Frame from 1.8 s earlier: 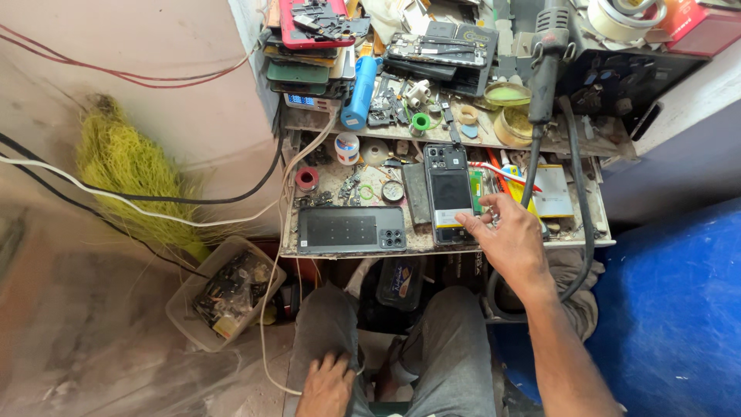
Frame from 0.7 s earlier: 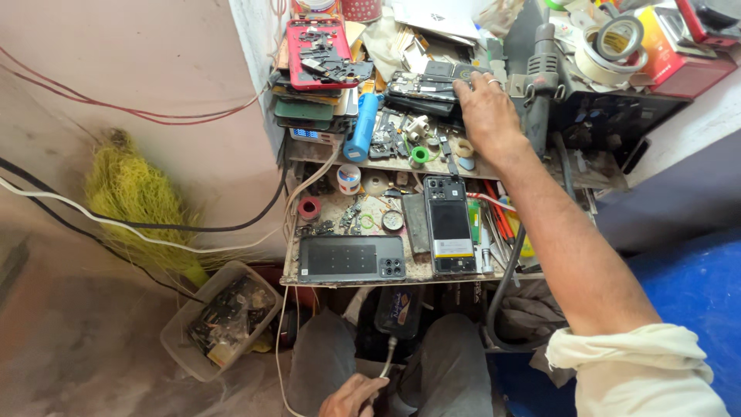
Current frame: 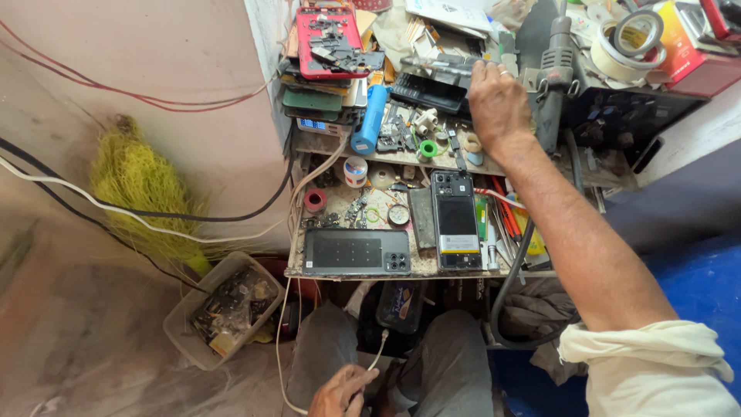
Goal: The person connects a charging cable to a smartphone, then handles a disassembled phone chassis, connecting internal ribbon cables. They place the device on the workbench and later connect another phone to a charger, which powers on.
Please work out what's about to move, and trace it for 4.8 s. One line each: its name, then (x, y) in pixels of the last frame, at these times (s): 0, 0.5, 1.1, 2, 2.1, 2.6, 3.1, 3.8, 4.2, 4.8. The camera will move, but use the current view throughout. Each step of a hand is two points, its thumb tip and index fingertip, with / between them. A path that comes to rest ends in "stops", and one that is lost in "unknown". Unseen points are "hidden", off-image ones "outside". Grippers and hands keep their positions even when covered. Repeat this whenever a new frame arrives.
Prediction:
opened smartphone with printed screen protector: (440, 70) (445, 109) (455, 187) (332, 376) (337, 381) (307, 406) (305, 402) (281, 404) (241, 385) (237, 387)
white charging cable: (279, 347) (287, 375) (298, 362) (314, 321) (315, 322) (396, 393) outside outside outside (353, 408)
left hand: (353, 395)/(373, 370) (365, 384)/(371, 353) (372, 385)/(384, 357) (364, 384)/(378, 378) (367, 392)/(380, 383) outside/(346, 355) outside/(328, 336) outside/(324, 329) (240, 406)/(286, 342) (239, 410)/(286, 341)
right hand: (492, 88)/(486, 66) (513, 97)/(511, 100) (531, 206)/(525, 179) (432, 348)/(427, 320) (413, 333)/(397, 321) (421, 331)/(404, 322) (380, 384)/(383, 395) (372, 393)/(378, 406) (384, 386)/(366, 397) (348, 412)/(341, 397)

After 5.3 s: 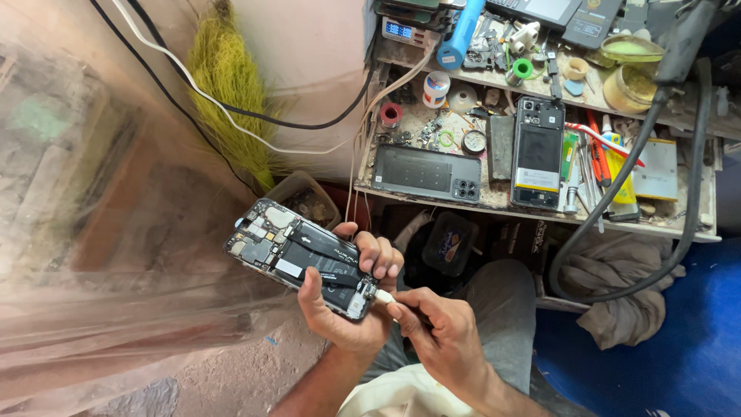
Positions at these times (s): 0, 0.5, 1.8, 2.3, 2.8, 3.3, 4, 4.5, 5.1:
opened smartphone with printed screen protector: (303, 258) (304, 261) (323, 261) (375, 258) (391, 251) (395, 259) (394, 261) (390, 260) (390, 256)
white charging cable: (399, 309) (415, 315) (346, 212) (414, 342) (404, 346) stops
left hand: (305, 276)/(352, 227) (323, 281)/(356, 233) (382, 315)/(365, 229) (422, 298)/(374, 243) (419, 304)/(356, 244) (413, 314)/(354, 253) (412, 313)/(353, 252) stops
right hand: (390, 308)/(394, 300) (388, 318)/(407, 280) (393, 322)/(390, 303) (408, 305)/(400, 246) (413, 269)/(402, 241) (424, 255)/(405, 249) (423, 256)/(406, 253) (418, 253)/(401, 251) (420, 251)/(402, 248)

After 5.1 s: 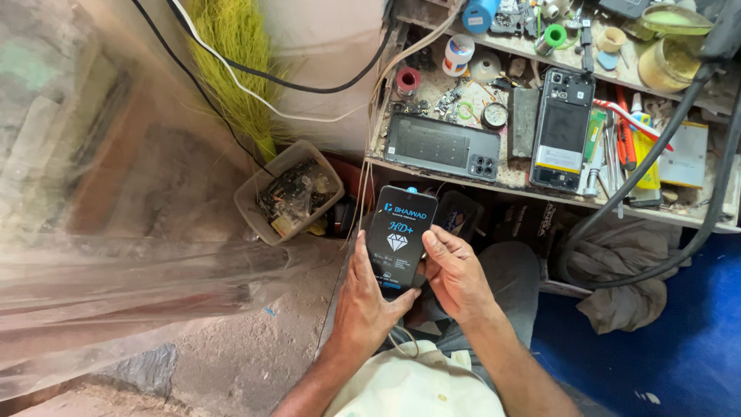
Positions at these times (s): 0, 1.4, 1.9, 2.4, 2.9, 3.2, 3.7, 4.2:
opened smartphone with printed screen protector: (398, 239) (398, 237) (397, 237) (396, 238) (389, 239) (371, 236) (319, 220) (295, 205)
white charging cable: (408, 336) (408, 334) (408, 334) (407, 334) (404, 336) (397, 330) (368, 307) (351, 326)
left hand: (416, 294)/(355, 230) (416, 292)/(354, 229) (416, 292)/(353, 229) (415, 292)/(352, 231) (411, 291)/(347, 231) (395, 286)/(333, 234) (352, 251)/(308, 224) (321, 228)/(282, 212)
right hand: (431, 235)/(412, 232) (431, 232)/(412, 231) (430, 231)/(412, 230) (428, 232)/(411, 232) (420, 233)/(401, 231) (399, 227)/(382, 225) (339, 204)/(326, 203) (308, 192)/(301, 195)

